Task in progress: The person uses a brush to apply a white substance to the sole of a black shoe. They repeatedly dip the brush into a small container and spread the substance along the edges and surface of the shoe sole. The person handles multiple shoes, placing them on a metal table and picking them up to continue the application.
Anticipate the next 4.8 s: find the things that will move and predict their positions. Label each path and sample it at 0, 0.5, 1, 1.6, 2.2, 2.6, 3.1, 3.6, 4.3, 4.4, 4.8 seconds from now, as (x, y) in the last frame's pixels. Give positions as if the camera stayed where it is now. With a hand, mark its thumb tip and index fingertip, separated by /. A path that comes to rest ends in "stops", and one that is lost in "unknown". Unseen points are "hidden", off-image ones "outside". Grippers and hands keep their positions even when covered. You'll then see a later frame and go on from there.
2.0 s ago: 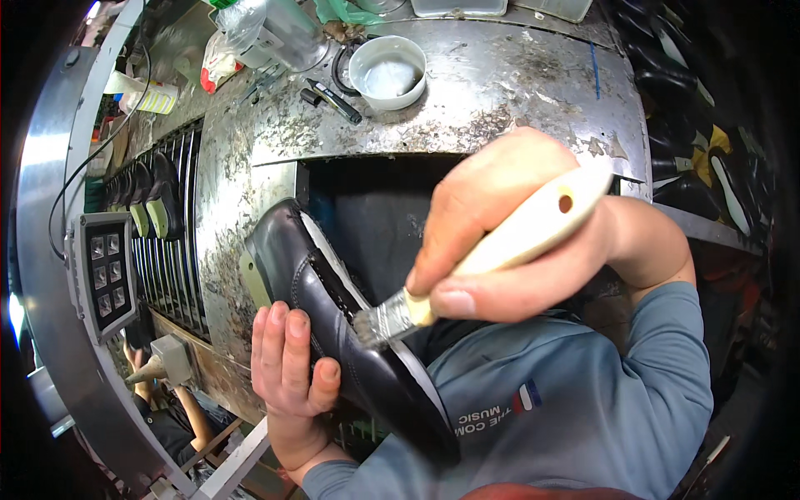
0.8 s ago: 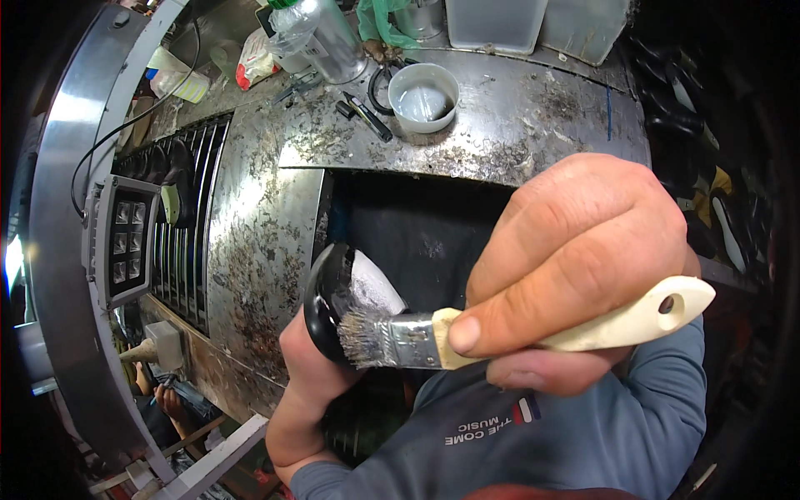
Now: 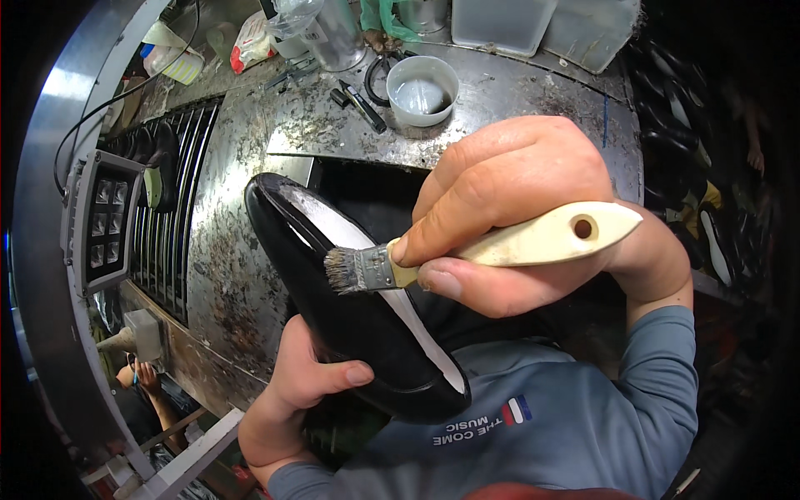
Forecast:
paintbrush with pale wooden handle: (481, 250) (471, 277) (495, 185) (447, 68) (465, 84) (466, 261) (532, 322) (559, 330) (358, 299) (367, 270) (395, 263)
black leather shoe with white sole: (350, 300) (355, 308) (355, 308) (345, 309) (345, 314) (345, 311) (343, 312) (382, 313) (381, 383) (385, 356) (417, 340)
left hand: (371, 370)/(381, 303) (312, 331)/(359, 278) (301, 325)/(337, 276) (291, 319)/(320, 274) (280, 313)/(315, 269) (289, 317)/(326, 276) (262, 304)/(312, 268) (332, 282)/(390, 259) (446, 294)/(521, 297) (450, 287)/(521, 302) (443, 297)/(510, 310)
right hand: (431, 268)/(414, 247) (430, 296)/(428, 284) (465, 220)/(449, 200) (430, 75)/(440, 67) (437, 94)/(441, 77) (418, 298)/(418, 283) (471, 348)/(470, 337) (493, 377)/(485, 364) (410, 334)/(400, 319) (413, 313)/(403, 299) (421, 318)/(414, 302)

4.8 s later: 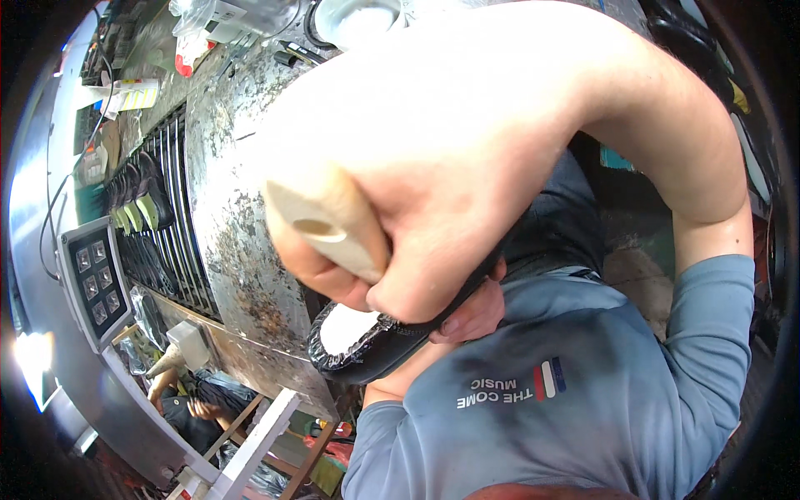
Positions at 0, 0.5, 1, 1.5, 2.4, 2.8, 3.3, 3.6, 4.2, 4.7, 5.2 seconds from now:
paintbrush with pale wooden handle: (340, 244) (466, 86) (485, 91) (512, 84) (567, 69) (603, 65) (632, 42) (623, 20) (675, 50) (667, 49) (671, 71)
black leather shoe with white sole: (400, 322) (361, 280) (251, 264) (181, 225) (172, 210) (162, 198) stops
left hand: (439, 252)/(521, 259) (284, 322)/(326, 252) (240, 285)/(229, 263) (171, 222)/(153, 229) (202, 206)/(191, 202) (215, 235)/(221, 214) (438, 206)/(448, 193) (490, 209)/(491, 196) (502, 236)/(495, 221) (510, 200)/(504, 185) (487, 214)/(486, 201)
right hand: (383, 306)/(379, 283) (481, 140)/(422, 98) (500, 119)/(458, 91) (523, 99)/(502, 78) (578, 73)/(558, 51) (630, 78)/(604, 37) (638, 46)/(613, 12) (629, 25)/outside (674, 58)/(656, 32) (660, 54)/(648, 31) (638, 83)/(665, 59)

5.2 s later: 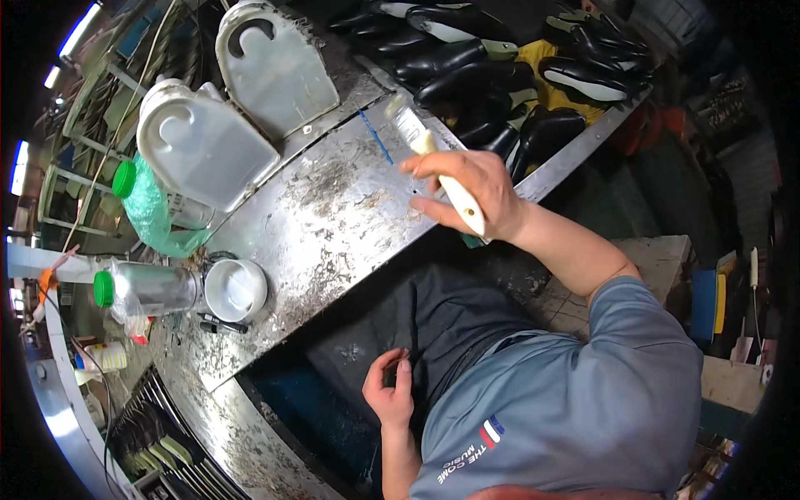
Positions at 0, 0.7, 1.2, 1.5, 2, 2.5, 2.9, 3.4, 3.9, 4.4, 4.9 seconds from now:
paintbrush with pale wooden handle: (435, 166) (437, 9) outside outside (247, 285) (241, 280) (214, 281) (230, 276) (264, 327) (295, 398) (335, 410)
black leather shoe with white sole: hidden hidden outside (437, 201) (366, 410) (359, 434) (341, 462) (353, 470) (330, 471) (328, 468) (323, 464)
left hand: (404, 360)/(397, 351) (401, 349)/(391, 339) (388, 355)/(374, 343) (383, 378)/(319, 322) (419, 450)/(372, 389) (402, 468)/(351, 405) (363, 462)/(333, 424) (331, 457)/(297, 468) (317, 485)/(304, 485) (335, 493)/(322, 490) (316, 483)/(305, 481)
right hand: (421, 202)/(419, 169) (436, 23)/outside outside (544, 37)/outside (233, 329)/(230, 300) (246, 290)/(246, 275) (209, 297)/(209, 283) (221, 295)/(213, 281) (269, 352)/(251, 338) (294, 425)/(274, 415) (340, 438)/(322, 435)

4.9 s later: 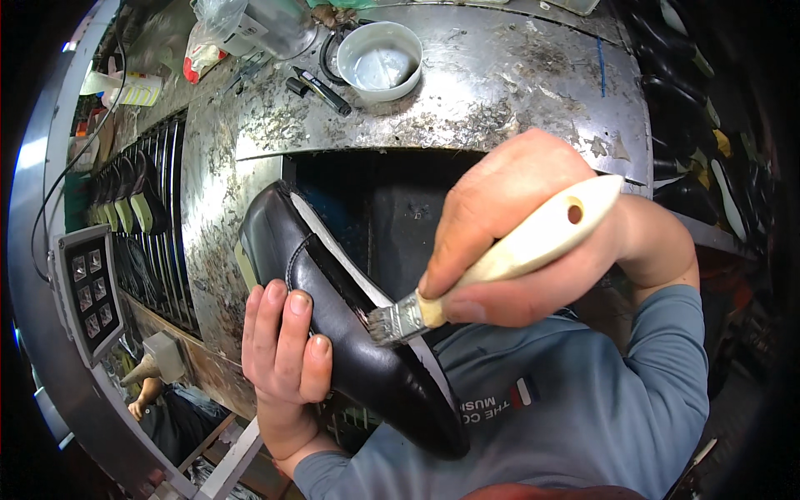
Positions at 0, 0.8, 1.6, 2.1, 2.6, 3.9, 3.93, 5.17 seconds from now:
paintbrush with pale wooden handle: (494, 265) (554, 331) (532, 322) (464, 248) (474, 295) (415, 28) (411, 27) (536, 333)
black leather shoe with white sole: (352, 319) (338, 298) (339, 292) (334, 284) (342, 298) (341, 299) (341, 299) (355, 307)
left hand: (319, 335)/(319, 331) (309, 278)/(263, 254) (404, 346)/(358, 276) (376, 368)/(357, 268) (305, 342)/(346, 274) (270, 319)/(311, 273) (270, 319)/(311, 271) (303, 279)/(354, 238)
right hand: (462, 305)/(444, 288) (499, 357)/(487, 333) (427, 386)/(379, 325) (406, 284)/(377, 254) (432, 321)/(416, 303) (378, 55)/(387, 40) (371, 50)/(378, 34) (501, 404)/(494, 404)

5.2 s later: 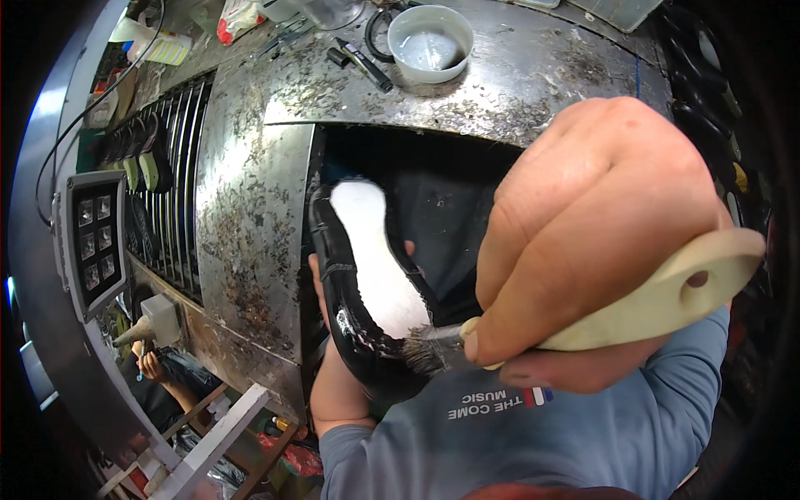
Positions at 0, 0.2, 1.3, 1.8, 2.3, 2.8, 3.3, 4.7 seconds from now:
paintbrush with pale wooden handle: (588, 319) (582, 317) (382, 232) (478, 198) (566, 124) (600, 135) (606, 108) (708, 118)
black leather shoe with white sole: (372, 285) (384, 282) (471, 331) (412, 314) (259, 262) (161, 184) (175, 146) (170, 149)
left hand: (322, 250)/(380, 215) (355, 246)/(414, 214) (475, 276)/(540, 292) (432, 277)/(505, 291) (237, 277)/(246, 246) (162, 186)/(149, 187) (185, 142)/(157, 159) (450, 235)/(448, 203)
right hand: (545, 389)/(544, 387) (543, 377)/(541, 374) (414, 291)/(391, 279) (472, 263)/(442, 241) (592, 149)/(558, 112) (621, 144)/(605, 123) (619, 116)/(609, 100) (693, 127)/(703, 110)

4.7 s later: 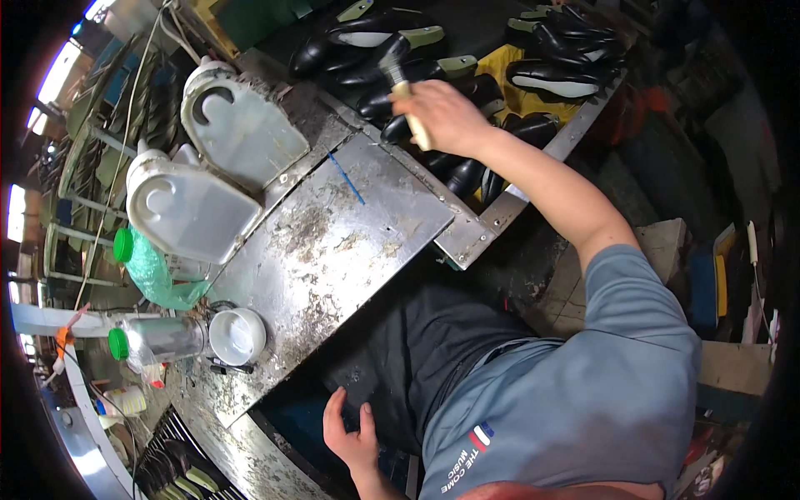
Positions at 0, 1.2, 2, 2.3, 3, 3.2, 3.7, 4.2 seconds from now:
paintbrush with pale wooden handle: (406, 100) (259, 433) (219, 323) (232, 331) (219, 345) (209, 343) (227, 338) (285, 424)
black leather shoe with white sole: (431, 119) (313, 437) (364, 457) (358, 464) (318, 471) (319, 476) (319, 484) (313, 488)
left hand: (363, 406)/(342, 392) (389, 418)/(325, 427) (374, 490)/(350, 424) (382, 493)/(345, 434) (332, 441)/(287, 445) (327, 448)/(284, 458) (316, 491)/(292, 495) outside
right hand: (410, 124)/(395, 106) (293, 478)/(248, 444) (222, 340)/(222, 323) (244, 340)/(243, 324) (224, 349)/(230, 337) (216, 349)/(221, 337) (224, 355)/(214, 341) (291, 443)/(272, 435)

